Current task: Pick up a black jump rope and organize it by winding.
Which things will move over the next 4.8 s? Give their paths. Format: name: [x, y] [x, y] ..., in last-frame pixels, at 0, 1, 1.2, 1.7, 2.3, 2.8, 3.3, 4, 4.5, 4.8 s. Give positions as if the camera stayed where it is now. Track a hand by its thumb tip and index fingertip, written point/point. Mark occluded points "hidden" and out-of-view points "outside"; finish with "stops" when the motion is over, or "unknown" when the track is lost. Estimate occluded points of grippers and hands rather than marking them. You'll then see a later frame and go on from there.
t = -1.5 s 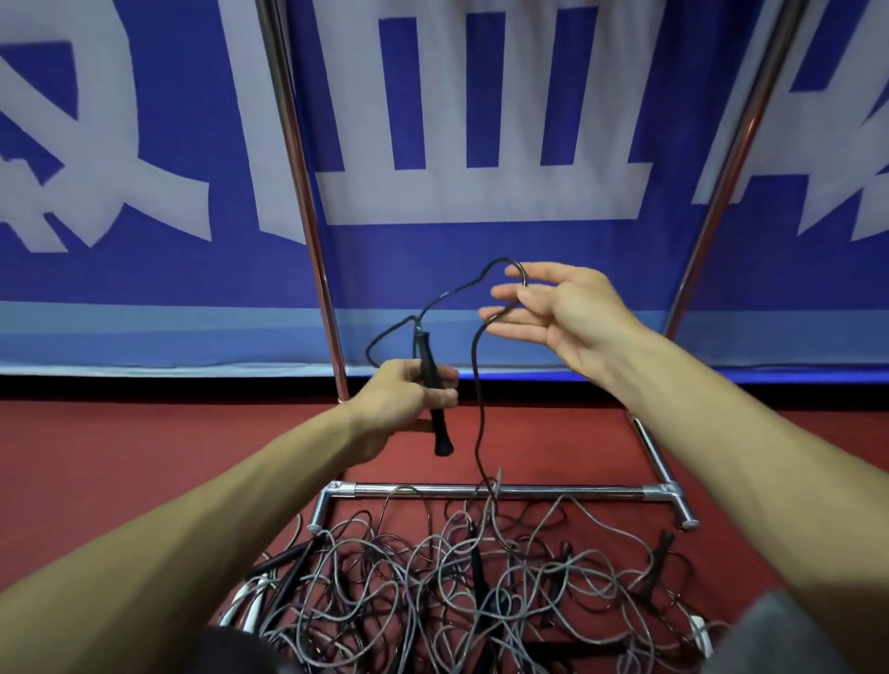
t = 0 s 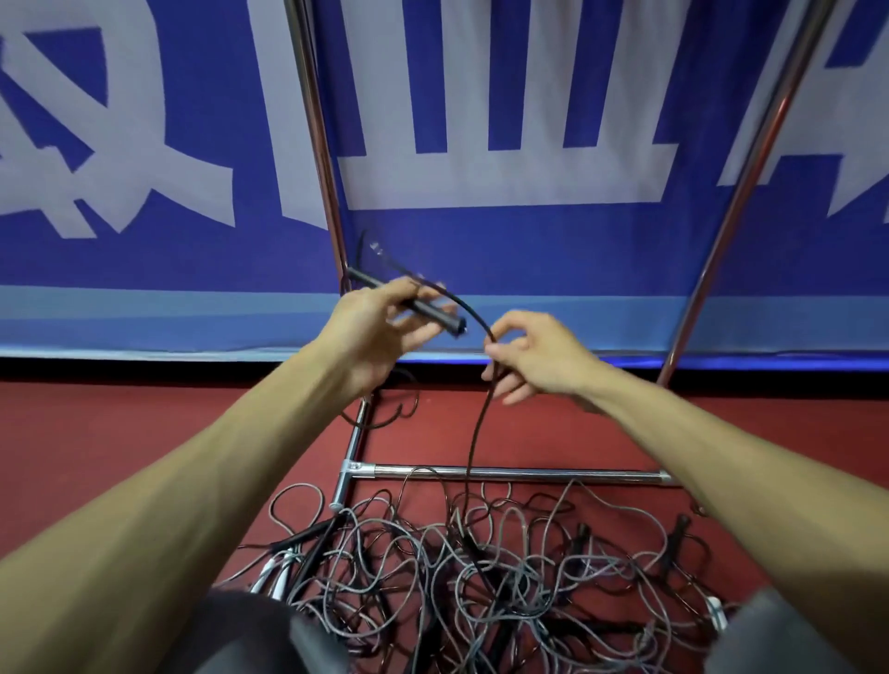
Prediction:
black jump rope: [410, 300] [441, 279] [410, 260] [431, 378] [466, 377] [444, 305] [428, 282] [400, 279] [464, 395] [454, 375]
left hand: [424, 283]/[428, 285] [455, 263]/[453, 263] [419, 242]/[418, 241] [447, 387]/[452, 354] [485, 386]/[484, 377] [465, 291]/[456, 285] [439, 255]/[436, 258] [411, 261]/[406, 257] [477, 408]/[501, 392] [472, 386]/[481, 378]
right hand: [485, 344]/[486, 346] [522, 331]/[501, 320] [478, 412]/[454, 406] [487, 317]/[473, 291] [567, 253]/[563, 256] [495, 391]/[468, 384] [514, 403]/[493, 386] [482, 371]/[473, 376] [544, 262]/[534, 236] [568, 255]/[565, 244]

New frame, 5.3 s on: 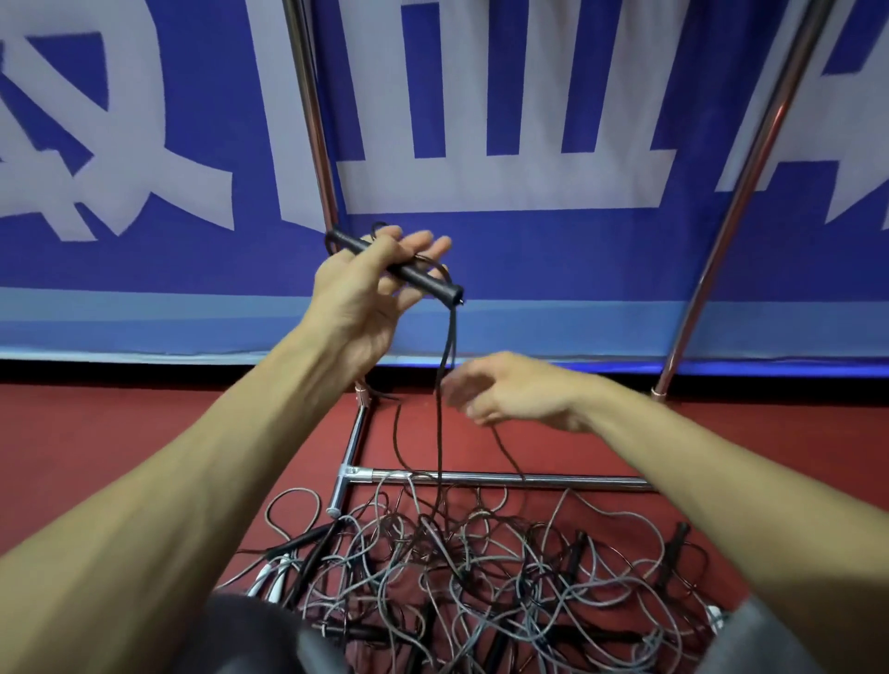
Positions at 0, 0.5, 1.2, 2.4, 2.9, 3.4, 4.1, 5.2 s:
black jump rope: [397, 268] [391, 298] [463, 370] [475, 396] [464, 329] [418, 318] [461, 351] [466, 383]
left hand: [410, 248]/[404, 235] [412, 281]/[404, 266] [493, 371]/[490, 354] [495, 403]/[505, 389] [493, 319]/[487, 307] [435, 292]/[435, 292] [487, 337]/[483, 330] [493, 370]/[482, 383]
right hand: [468, 412]/[438, 395] [459, 348]/[456, 347] [583, 248]/[560, 266] [591, 246]/[589, 235] [551, 303]/[520, 304] [513, 323]/[511, 320] [555, 263]/[522, 302] [486, 320]/[497, 322]

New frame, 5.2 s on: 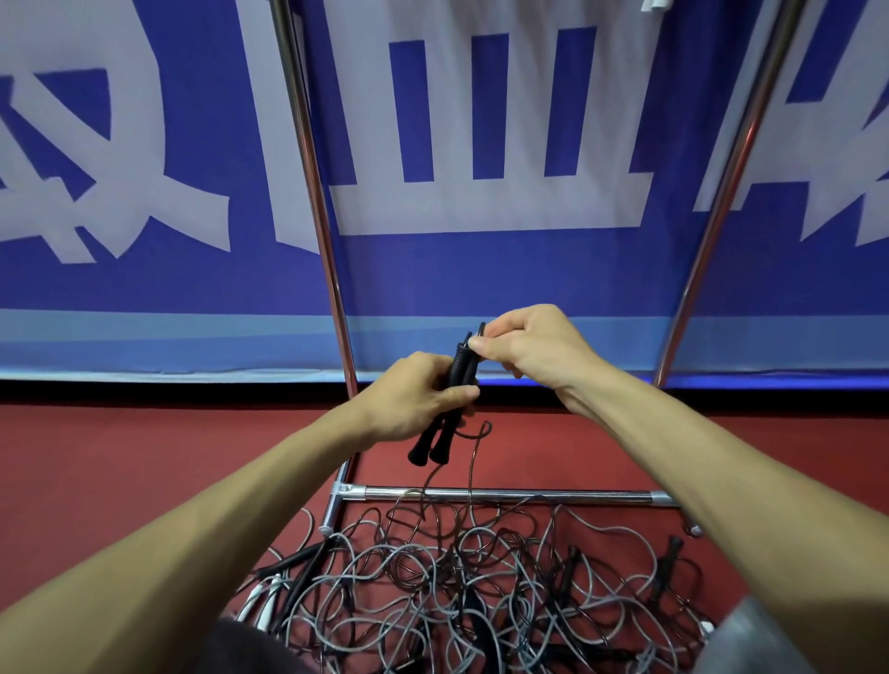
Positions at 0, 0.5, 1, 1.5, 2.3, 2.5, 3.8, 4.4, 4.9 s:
black jump rope: [450, 399] [452, 365] [463, 381] [467, 368] [470, 340] [475, 335] [349, 295] [484, 389] [468, 357]
left hand: [476, 386]/[466, 399] [446, 366]/[434, 361] [444, 392]/[438, 391] [494, 380]/[470, 390] [488, 358]/[461, 373] [496, 347]/[466, 366] [365, 282]/[363, 304] [476, 384]/[445, 417] [436, 358]/[466, 350]
right hand: [468, 338]/[479, 340] [479, 321]/[504, 381] [478, 353]/[497, 378] [483, 297]/[508, 329] [500, 264]/[517, 300] [508, 255]/[523, 292] [454, 398]/[483, 424] [507, 351]/[526, 342] [504, 352]/[504, 357]

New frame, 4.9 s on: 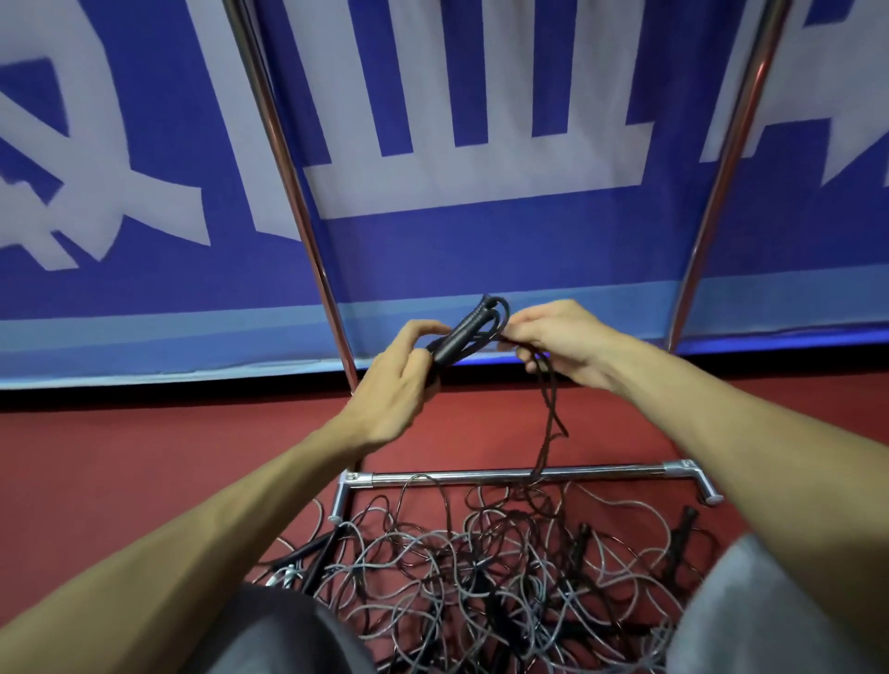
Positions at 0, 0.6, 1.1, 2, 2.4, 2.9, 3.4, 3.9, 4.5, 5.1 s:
black jump rope: [456, 343] [456, 392] [492, 381] [470, 307] [442, 350] [497, 430] [508, 346] [439, 360] [492, 420] [520, 404]
left hand: [420, 347]/[451, 336] [442, 377]/[435, 397] [505, 401]/[449, 398] [468, 340]/[468, 294] [443, 360]/[437, 348] [497, 472]/[492, 438] [499, 372]/[491, 374] [439, 381]/[444, 370] [489, 444]/[496, 400] [535, 430]/[509, 428]
right hand: [495, 335]/[494, 340] [475, 430]/[463, 429] [515, 322]/[510, 340] [523, 309]/[511, 319] [518, 421]/[512, 426] [509, 354]/[503, 367] [524, 332]/[518, 339] [519, 427]/[512, 410] [513, 385]/[533, 389] [519, 360]/[536, 363]

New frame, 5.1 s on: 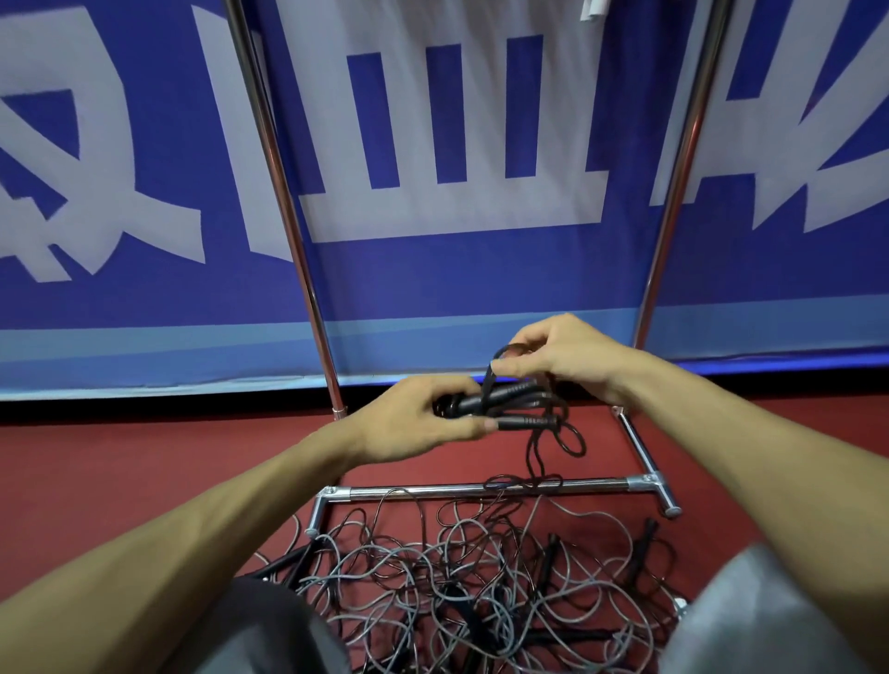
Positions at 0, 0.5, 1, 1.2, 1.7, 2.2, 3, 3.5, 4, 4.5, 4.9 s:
black jump rope: [486, 404] [430, 352] [428, 399] [454, 439] [484, 411] [460, 370] [437, 379] [472, 431] [477, 391] [459, 379] [461, 368]
left hand: [497, 425]/[476, 423] [435, 361]/[432, 338] [433, 420]/[424, 393] [446, 461]/[457, 428] [506, 442]/[493, 422] [448, 368]/[463, 382] [436, 387]/[424, 369] [457, 449]/[475, 430] [486, 402]/[486, 405] [462, 374]/[477, 360] [472, 378]/[467, 365]
right hand: [486, 366]/[501, 370] [481, 427]/[493, 445] [480, 408]/[496, 418] [479, 399]/[471, 407] [492, 366]/[501, 371] [483, 378]/[481, 398] [491, 427]/[478, 424] [477, 387]/[485, 372] [508, 377]/[511, 396] [476, 408]/[490, 426] [489, 426]/[490, 431]

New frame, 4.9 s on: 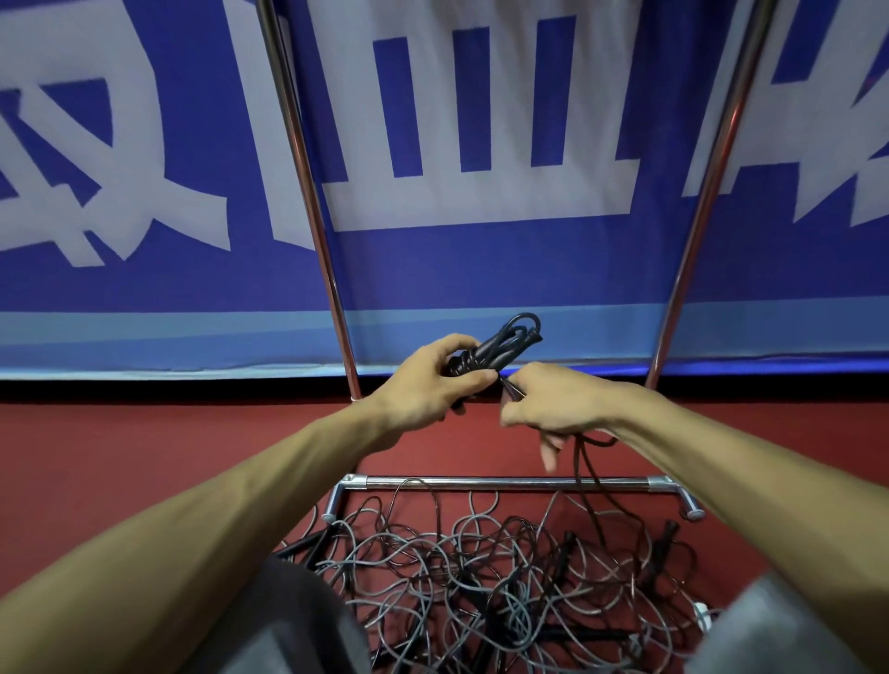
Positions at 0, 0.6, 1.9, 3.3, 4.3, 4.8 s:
black jump rope: [482, 360] [465, 398] [432, 361] [462, 441] [435, 353] [455, 369]
left hand: [493, 370]/[488, 356] [473, 417]/[467, 393] [440, 345]/[444, 305] [463, 460]/[470, 438] [442, 338]/[446, 343] [471, 375]/[462, 369]
right hand: [509, 419]/[509, 424] [507, 393]/[507, 401] [456, 397]/[449, 384] [490, 334]/[486, 345] [475, 331]/[494, 360] [466, 344]/[481, 366]

